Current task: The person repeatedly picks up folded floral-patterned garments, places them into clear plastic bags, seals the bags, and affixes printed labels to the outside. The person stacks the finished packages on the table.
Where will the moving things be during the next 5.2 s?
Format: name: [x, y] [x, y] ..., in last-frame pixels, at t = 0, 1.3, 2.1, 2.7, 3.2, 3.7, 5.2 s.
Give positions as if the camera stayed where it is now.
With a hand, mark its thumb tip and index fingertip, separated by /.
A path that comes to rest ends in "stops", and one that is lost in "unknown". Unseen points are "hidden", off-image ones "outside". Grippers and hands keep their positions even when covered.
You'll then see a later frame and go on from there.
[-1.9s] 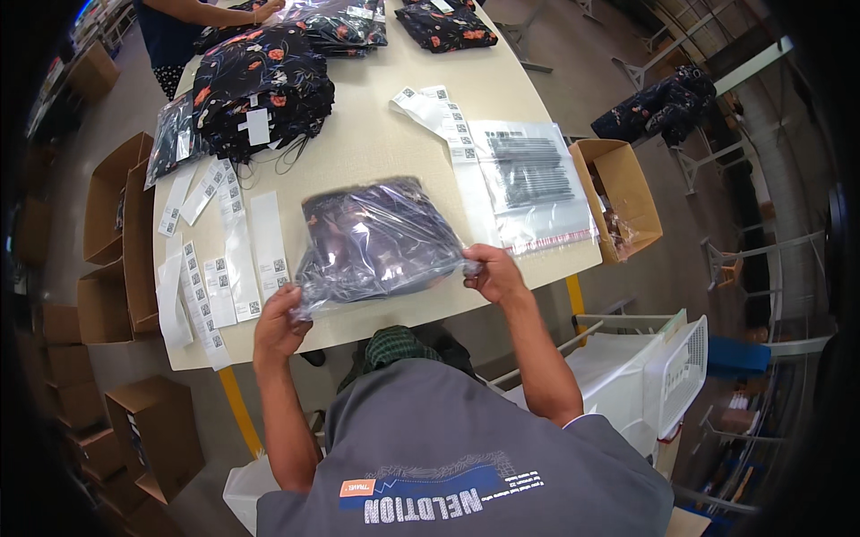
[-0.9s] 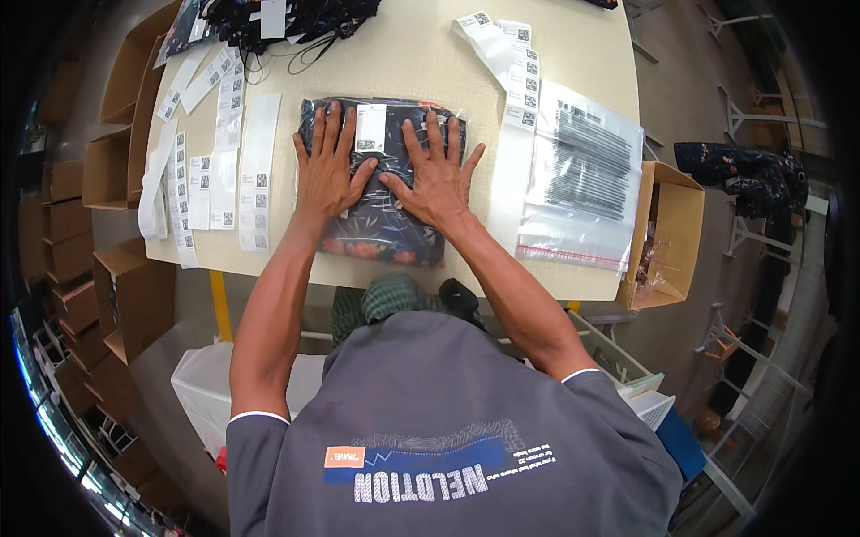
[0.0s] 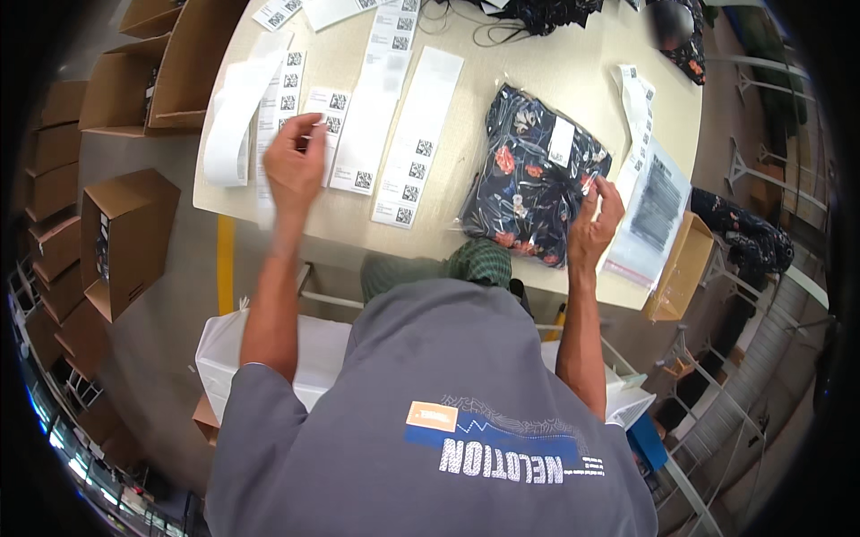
long white strip of QR labels: [376, 94] [376, 103] [384, 72] [389, 47] [385, 52] [387, 42] [377, 89]
small white QR sticker: hidden hidden [409, 80] [400, 50] [389, 76] [492, 207] [539, 242]
left hand: [332, 128]/[328, 115] [368, 122]/[361, 126] [395, 32]/[405, 43] [391, 5]/[403, 19] [378, 33]/[389, 45] [344, 10]/[361, 18] [520, 258]/[532, 246]
right hand: [587, 190]/[596, 177] [383, 138]/[388, 143] [406, 85]/[416, 64] [416, 47]/[417, 37] [405, 80]/[403, 75] [500, 210]/[505, 205] [564, 252]/[562, 231]

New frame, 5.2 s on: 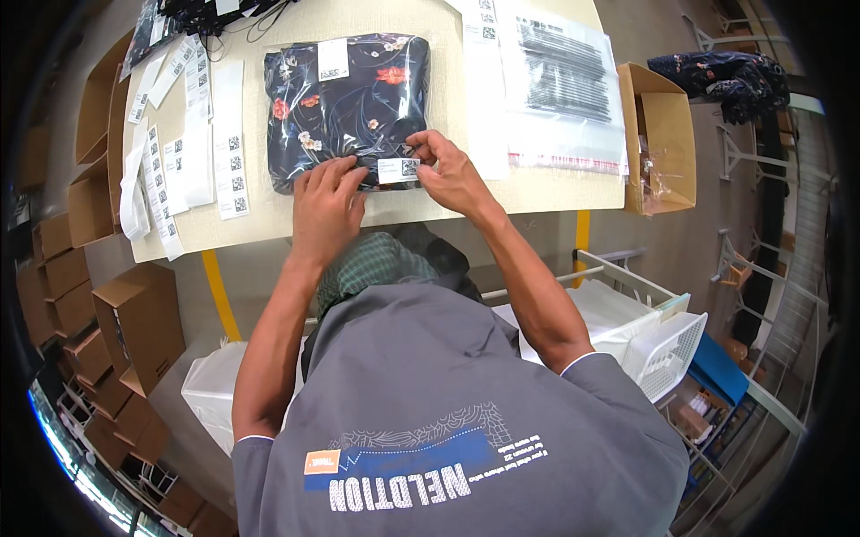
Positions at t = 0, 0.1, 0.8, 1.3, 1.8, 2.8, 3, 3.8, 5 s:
small white QR sticker: [398, 170] [398, 170] [394, 168] [397, 166] [433, 163] hidden hidden hidden hidden
left hand: [359, 195]/[362, 175] [361, 196]/[368, 172] [362, 198]/[370, 168] [311, 172]/[290, 147] [311, 147]/[321, 158] [86, 254]/[92, 249] [94, 207]/[96, 207] outside outside
right hand: [425, 165]/[414, 145] [425, 165]/[414, 144] [424, 158]/[415, 150] [435, 149]/[439, 145] [448, 151]/[444, 151] [374, 100]/[372, 114] [351, 103]/[346, 116] outside outside

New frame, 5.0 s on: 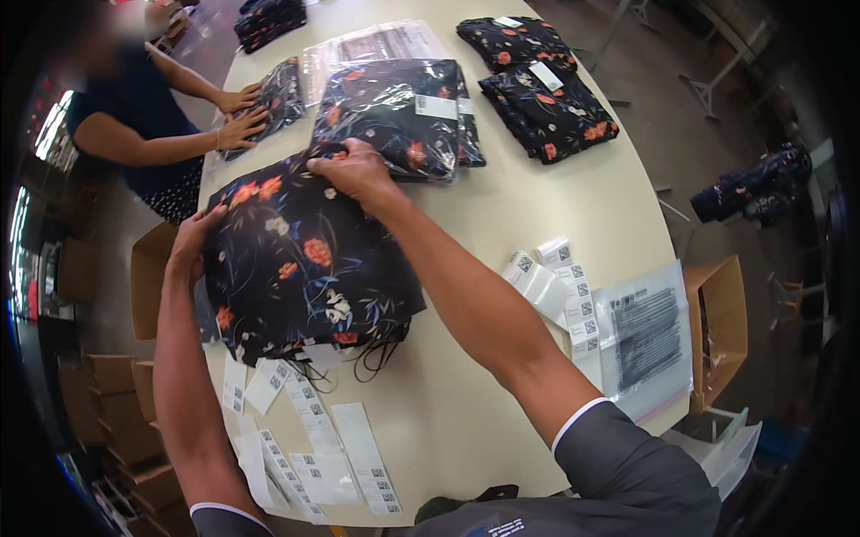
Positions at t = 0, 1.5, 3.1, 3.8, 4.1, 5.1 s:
folded black floral garment with tag: [306, 255] [361, 388] [478, 429] [475, 420] [477, 430] [477, 418]
left hand: [226, 203]/[230, 208] [214, 346]/[226, 321] [484, 491]/[479, 503] [449, 484]/[445, 483] [436, 482]/[412, 477] [433, 465]/[404, 448]
right hand: [315, 163]/[343, 153] [459, 351]/[449, 296] [509, 499]/[496, 498] [495, 440]/[493, 433] [525, 439]/[524, 433] [612, 414]/[625, 399]

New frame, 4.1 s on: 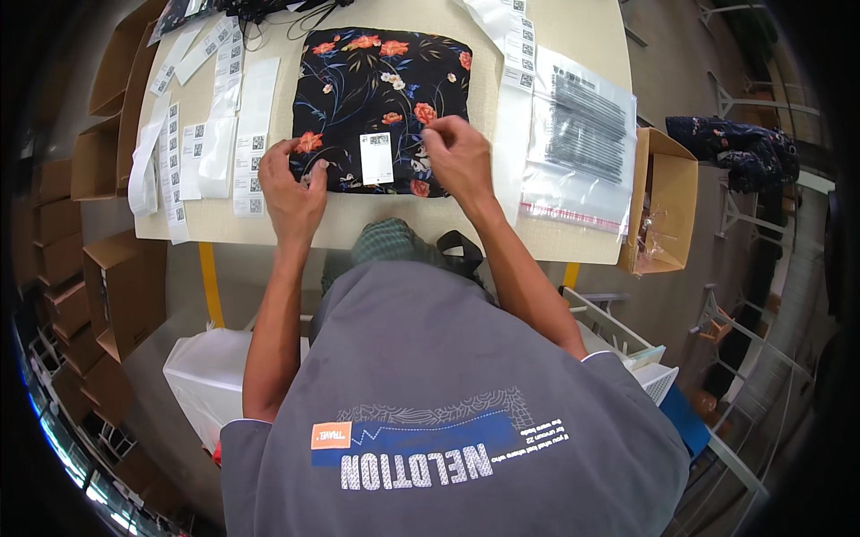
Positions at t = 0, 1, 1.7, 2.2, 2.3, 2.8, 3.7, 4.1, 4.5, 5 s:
clear plastic bag: [582, 141] [582, 141] [585, 142] [445, 111] [400, 84] [402, 74] [391, 77] [387, 73] [416, 69] [420, 72]
left hand: [317, 159]/[294, 139] [322, 149]/[300, 127] [367, 98]/[357, 57] [360, 99]/[362, 94] [300, 105]/[298, 95] [363, 128]/[367, 117] [415, 82]/[419, 77] [447, 160]/[445, 146] [439, 155]/[438, 122] [358, 101]/[360, 86]
right hand: [433, 133]/[434, 132] [537, 183]/[555, 172] [641, 192]/[632, 199] [435, 167]/[445, 137] [434, 155]/[436, 134] [410, 128]/[412, 126] [409, 155]/[405, 148] [424, 121]/[423, 119] [461, 115]/[451, 113] [474, 120]/[478, 102]

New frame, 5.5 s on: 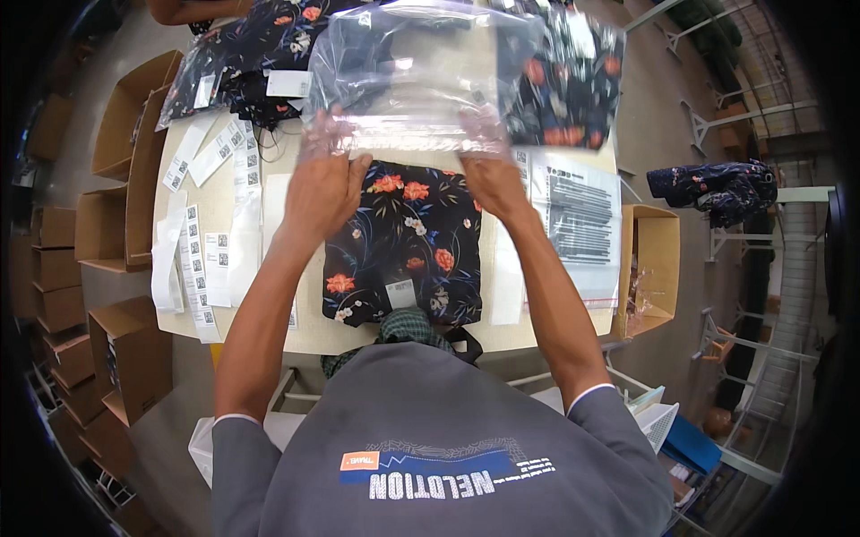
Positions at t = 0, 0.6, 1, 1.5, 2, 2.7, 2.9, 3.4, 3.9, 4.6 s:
clear plastic bag: [407, 81] [406, 123] [419, 144] [417, 164] [410, 215] [410, 208] [405, 222] [402, 209] [402, 212] [397, 240]
left hand: [365, 152]/[348, 120] [371, 206]/[360, 177] [371, 223]/[362, 181] [370, 258]/[365, 211] [370, 305]/[362, 260] [341, 278]/[345, 271] [336, 298]/[347, 292] [324, 263]/[328, 238] [319, 262]/[320, 264] [314, 302]/[316, 303]
right hand: [459, 146]/[464, 119] [440, 207]/[438, 170] [436, 235]/[435, 187] [435, 272]/[432, 221] [435, 313]/[433, 268] [468, 281]/[467, 272] [469, 300]/[463, 292] [463, 266]/[465, 248] [469, 264]/[467, 265] [460, 301]/[458, 301]

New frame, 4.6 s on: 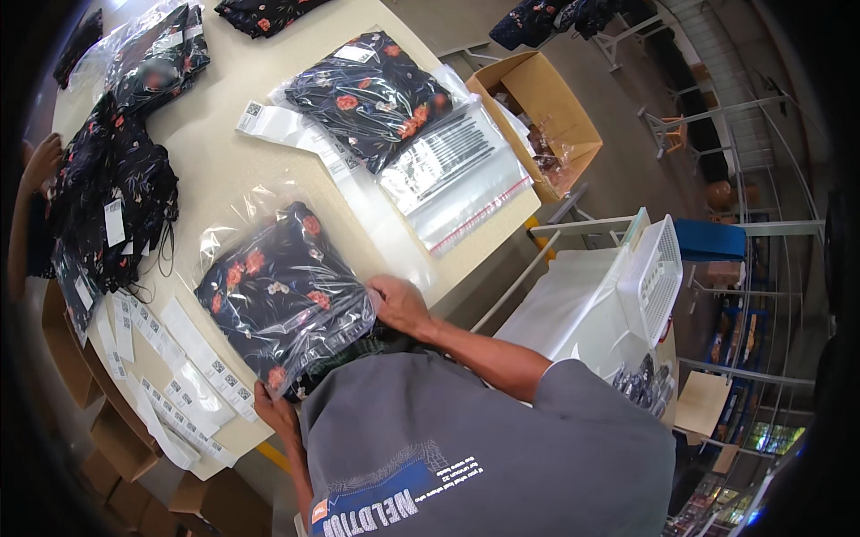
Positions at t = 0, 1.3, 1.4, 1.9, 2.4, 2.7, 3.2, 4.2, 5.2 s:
folded black floral garment with tag: [285, 298] [267, 269] [255, 271] [228, 263] [243, 267] [258, 243] [263, 241] [259, 237] [250, 236]
clear plastic bag: [279, 282] [267, 266] [256, 270] [224, 260] [249, 275] [264, 252] [267, 248] [264, 243] [254, 241]
left hand: [268, 378]/[272, 376] [218, 356]/[234, 365] [195, 361]/[207, 372] [207, 401]/[206, 385] [261, 376]/[257, 370] [298, 329]/[282, 327] [298, 313]/[291, 316] [286, 322]/[284, 308] [283, 286]/[277, 275]
right hand: [369, 289]/[369, 289] [350, 213]/[350, 234] [349, 197]/[349, 218] [231, 88]/[250, 96] [239, 270]/[244, 262] [321, 307]/[316, 303] [320, 304]/[309, 289] [302, 272]/[301, 273] [279, 267]/[288, 262]

